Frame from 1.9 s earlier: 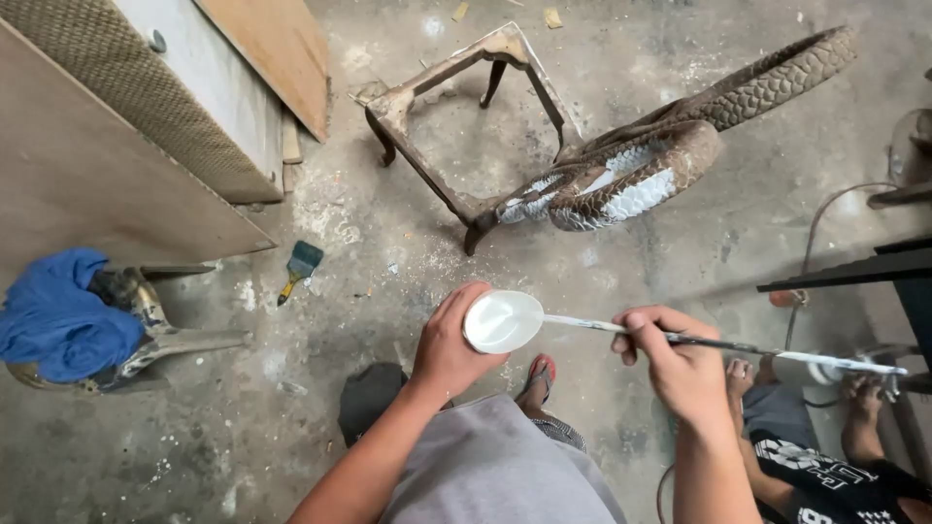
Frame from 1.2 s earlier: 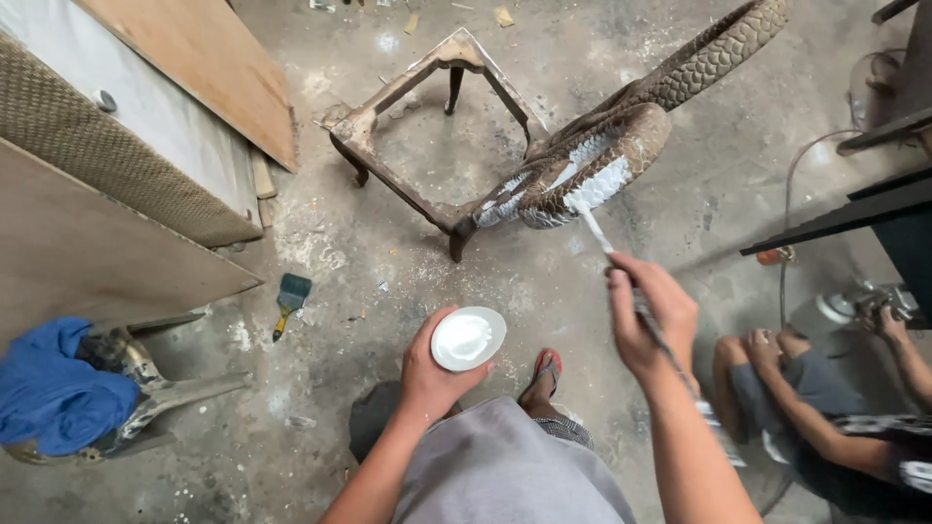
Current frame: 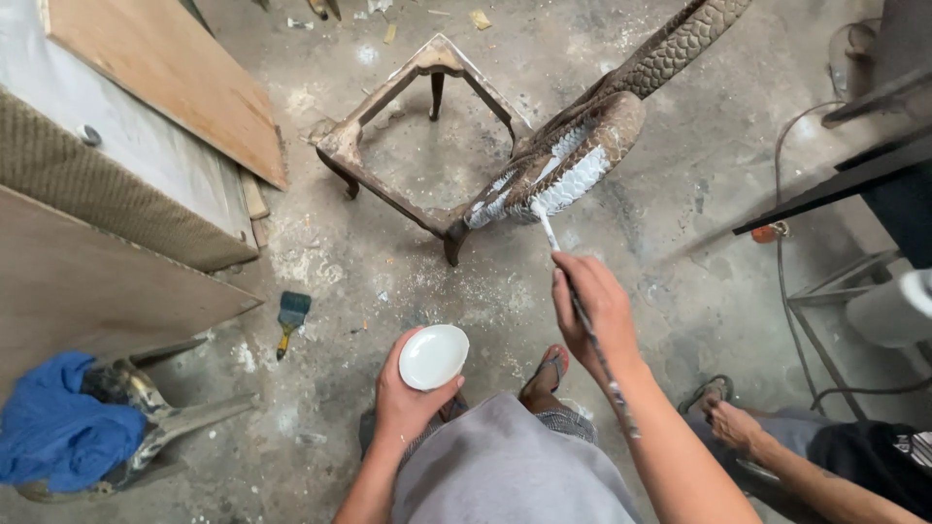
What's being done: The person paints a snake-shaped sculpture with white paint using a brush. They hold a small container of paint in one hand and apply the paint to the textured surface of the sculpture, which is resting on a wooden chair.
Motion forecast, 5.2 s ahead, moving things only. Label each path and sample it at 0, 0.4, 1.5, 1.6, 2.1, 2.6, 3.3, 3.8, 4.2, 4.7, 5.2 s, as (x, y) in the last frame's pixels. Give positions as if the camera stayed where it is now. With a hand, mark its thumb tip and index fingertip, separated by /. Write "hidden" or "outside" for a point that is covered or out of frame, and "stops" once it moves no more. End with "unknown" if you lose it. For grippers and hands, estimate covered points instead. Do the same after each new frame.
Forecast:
small white paint cup: (433, 358) (439, 354) (442, 358) (443, 357) (452, 353) (474, 350) (534, 326) (555, 319) (597, 291) (614, 251) (597, 276)
long thin paintbrush: (585, 320) (577, 326) (622, 329) (619, 328) (664, 310) (626, 328) (715, 262) (719, 226) (766, 219) (807, 91) (805, 23)
left hand: (459, 380)/(422, 334) (464, 380)/(429, 330) (466, 384)/(434, 333) (469, 382)/(435, 332) (476, 378)/(444, 328) (497, 373)/(465, 323) (566, 339)/(517, 303) (589, 328)/(534, 300) (617, 311)/(575, 268) (649, 270)/(586, 229) (636, 291)/(569, 255)
right hand: (555, 276)/(552, 253) (549, 278)/(544, 260) (589, 278)/(581, 260) (586, 279)/(576, 260) (637, 263)/(627, 245) (598, 284)/(591, 266) (657, 235)/(640, 228) (665, 220)/(651, 213) (670, 257)/(667, 264) (728, 127)/(726, 148) (716, 61)/(709, 77)

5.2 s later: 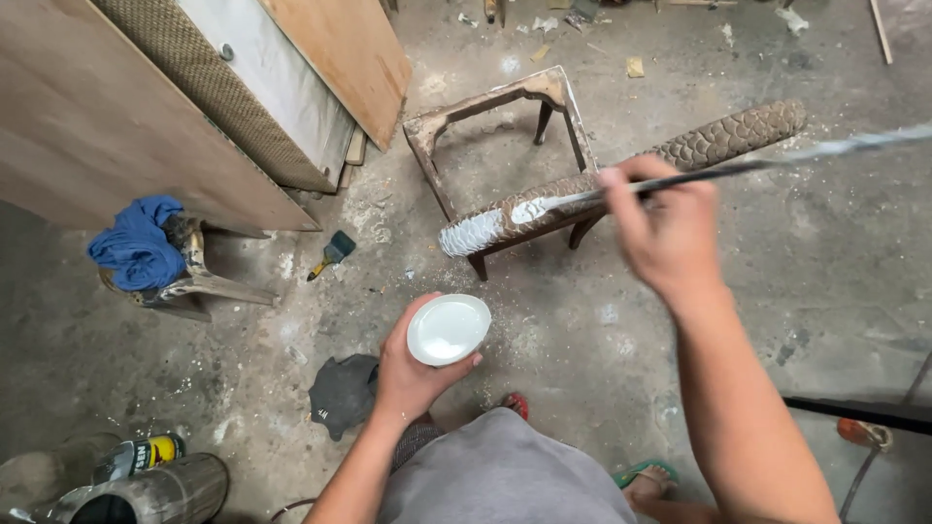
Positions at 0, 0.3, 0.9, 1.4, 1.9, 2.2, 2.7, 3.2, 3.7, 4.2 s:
small white paint cup: (449, 329) (447, 339) (449, 343) (446, 345) (445, 348) (448, 349) (439, 347) (419, 333) (404, 329) (423, 332)
long thin paintbrush: (721, 170) (656, 154) (566, 152) (605, 111) (642, 153) (637, 209) (624, 231) (595, 292) (594, 267) (604, 291)
left hand: (477, 363)/(436, 297) (477, 375)/(436, 306) (480, 376)/(438, 310) (474, 380)/(436, 316) (474, 374)/(438, 322) (475, 375)/(439, 321) (466, 375)/(433, 319) (439, 365)/(419, 306) (420, 361)/(406, 305) (436, 365)/(424, 307)
right hand: (611, 172)/(605, 186) (545, 184)/(544, 194) (492, 194)/(501, 203) (513, 165)/(521, 183) (525, 190)/(530, 216) (531, 216)/(535, 219) (522, 226)/(536, 233) (509, 232)/(512, 232) (502, 219)/(508, 231) (519, 223)/(517, 227)

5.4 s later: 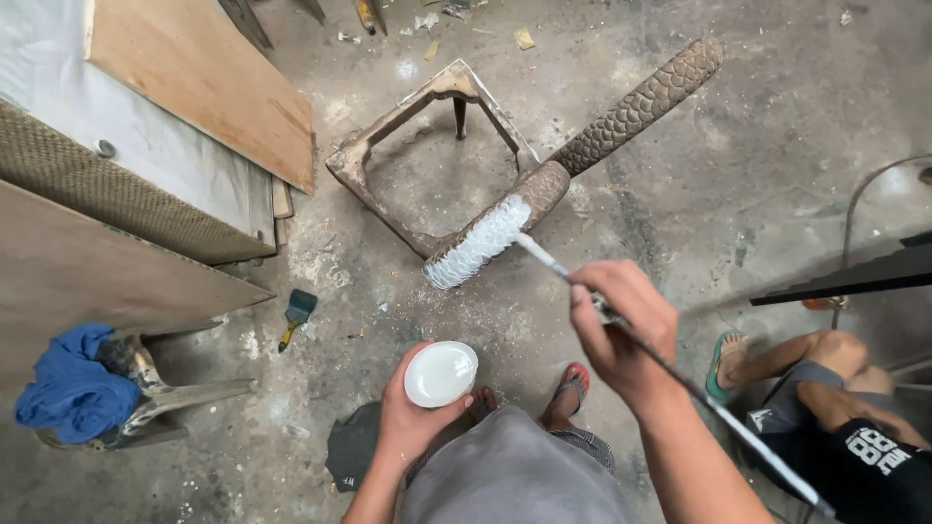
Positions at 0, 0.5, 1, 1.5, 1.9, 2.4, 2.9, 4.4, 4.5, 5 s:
small white paint cup: (440, 374) (452, 371) (487, 371) (479, 352) (462, 355) (492, 375) (513, 389) (549, 382) stops
long thin paintbrush: (664, 364) (662, 368) (617, 364) (702, 317) (718, 226) (708, 102) (691, 87) (716, 149) (718, 181) (687, 271)
left hand: (469, 400)/(434, 348) (479, 397)/(444, 344) (497, 398)/(473, 339) (502, 383)/(466, 320) (494, 380)/(452, 326) (531, 385)/(476, 351) (554, 392)/(490, 369) (587, 387)/(525, 362) stops
right hand: (576, 287)/(567, 285) (567, 294)/(560, 290) (515, 369)/(520, 367) (604, 323)/(595, 331) (628, 211)/(613, 208) (595, 154)/(593, 182) (606, 140)/(604, 171) (630, 170)/(616, 181) (639, 186)/(620, 192) (613, 244)/(598, 243)

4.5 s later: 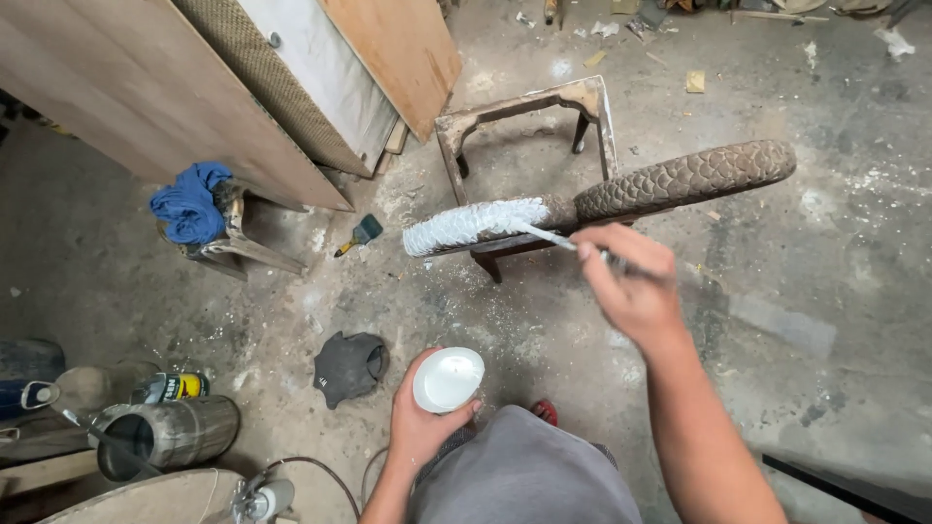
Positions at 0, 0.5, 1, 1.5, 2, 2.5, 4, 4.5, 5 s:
small white paint cup: (449, 380) (443, 379) (443, 381) (446, 379) (450, 378) (450, 377) (464, 374) (445, 351) (445, 348)
long thin paintbrush: (663, 279) (585, 345) (586, 353) (576, 352) (608, 347) (592, 358) (627, 280) (655, 210) (667, 272)
left hand: (477, 403)/(443, 353) (472, 403)/(437, 352) (470, 404)/(438, 355) (472, 402)/(440, 352) (475, 403)/(445, 352) (477, 401)/(447, 350) (486, 402)/(461, 348) (460, 383)/(445, 323) (456, 380)/(449, 321)
right hand: (585, 246)/(568, 243) (534, 285)/(520, 277) (535, 291)/(522, 277) (525, 289)/(513, 282) (559, 291)/(548, 277) (554, 301)/(538, 286) (547, 252)/(528, 241) (551, 217)/(536, 207) (589, 235)/(577, 239)

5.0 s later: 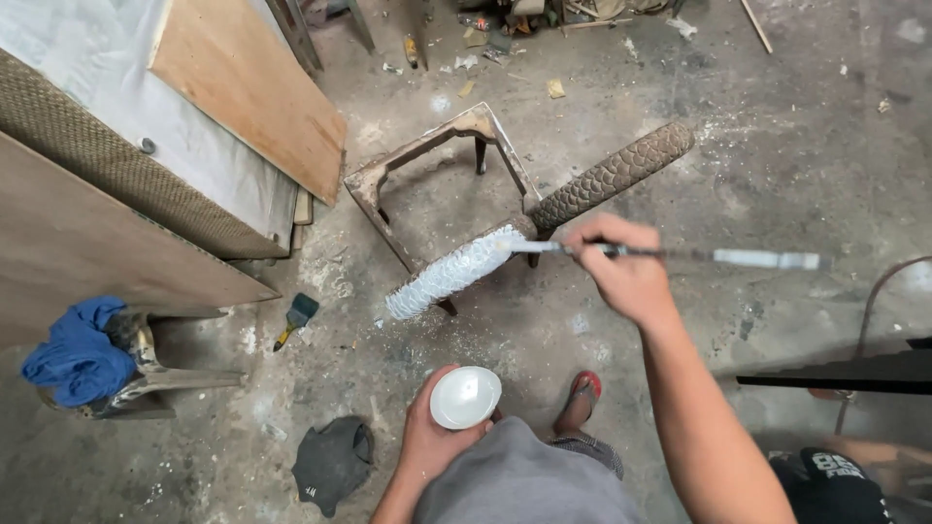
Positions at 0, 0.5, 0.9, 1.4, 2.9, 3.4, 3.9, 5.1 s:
small white paint cup: (465, 397) (480, 382) (501, 365) (522, 355) (546, 345) stops
long thin paintbrush: (658, 253) (665, 277) (679, 236) (661, 320) (661, 196) (664, 186) (665, 194) (670, 233)
left hand: (489, 425)/(457, 369) (506, 408)/(472, 357) (529, 386)/(490, 339) (536, 376)/(512, 328) (580, 352)/(523, 328) (581, 354)/(521, 335) stops
right hand: (577, 243)/(569, 250) (591, 258)/(581, 259) (603, 232)/(589, 230) (565, 335)/(568, 344) (600, 202)/(591, 209) (594, 193)/(587, 205) (588, 208)/(577, 218) (601, 231)/(591, 233)

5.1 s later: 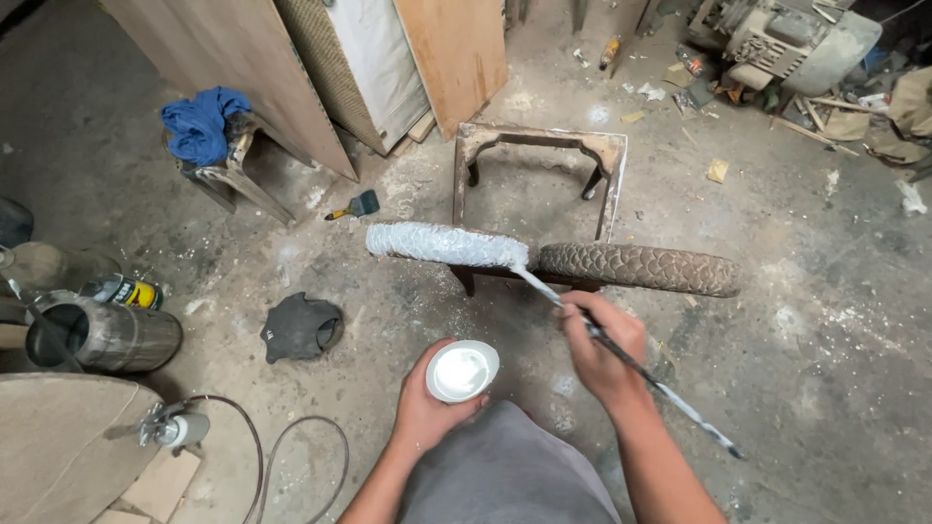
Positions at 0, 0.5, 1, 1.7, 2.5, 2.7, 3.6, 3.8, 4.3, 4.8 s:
small white paint cup: (462, 371) (454, 376) (439, 367) (396, 347) (376, 344) (373, 346) (360, 341) (367, 341) (385, 345) (404, 341)
long thin paintbrush: (623, 355) (604, 360) (560, 354) (555, 394) (534, 401) (506, 385) (449, 370) (409, 371) (423, 406) (531, 398)
left hand: (484, 398)/(456, 344) (477, 404)/(449, 351) (458, 395)/(438, 338) (405, 379)/(404, 321) (378, 378)/(386, 321) (374, 378)/(384, 322) (359, 369)/(369, 315) (366, 368)/(375, 314) (379, 369)/(394, 315) (404, 368)/(411, 310)
right hand: (566, 306)/(558, 301) (558, 327)/(551, 322) (533, 318)/(522, 309) (529, 343)/(509, 335) (508, 325)/(497, 319) (466, 314)/(457, 303) (411, 279)/(408, 285) (375, 289)/(380, 285) (371, 347)/(381, 348) (470, 358)/(465, 364)

